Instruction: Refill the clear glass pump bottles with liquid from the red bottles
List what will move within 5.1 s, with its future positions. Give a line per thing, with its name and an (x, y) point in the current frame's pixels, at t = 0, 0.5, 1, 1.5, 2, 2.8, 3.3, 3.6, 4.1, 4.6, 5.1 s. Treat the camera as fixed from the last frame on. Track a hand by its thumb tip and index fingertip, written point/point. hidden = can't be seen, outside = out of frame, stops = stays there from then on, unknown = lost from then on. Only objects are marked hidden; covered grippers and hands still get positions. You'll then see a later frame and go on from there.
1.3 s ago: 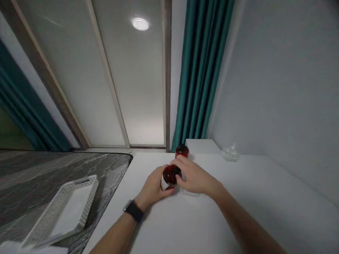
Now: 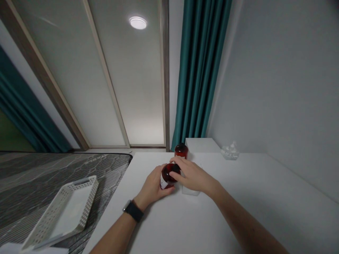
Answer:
small black bottle cap: (175, 168) (175, 168) (185, 164) (208, 174) (213, 173) stops
square clear glass bottle: (191, 188) (191, 188) (191, 188) (191, 188) (191, 188) (191, 188) (193, 183) (194, 182) (193, 187) (195, 189) (197, 190)
left hand: (172, 186)/(170, 166) (171, 186)/(170, 166) (172, 185)/(170, 166) (172, 184)/(170, 165) (172, 182)/(169, 164) (170, 182)/(167, 163) (174, 186)/(166, 164) (174, 183)/(168, 165) (176, 190)/(175, 170) (172, 193)/(177, 167) (171, 190)/(180, 168)
right hand: (172, 172)/(170, 166) (178, 171)/(170, 170) (187, 168)/(180, 164) (210, 176)/(207, 174) (215, 176)/(215, 176) (198, 180)/(197, 168) (191, 191)/(195, 167) (192, 188)/(194, 169) (191, 196)/(192, 176) (191, 198)/(188, 175) (192, 199)/(186, 179)

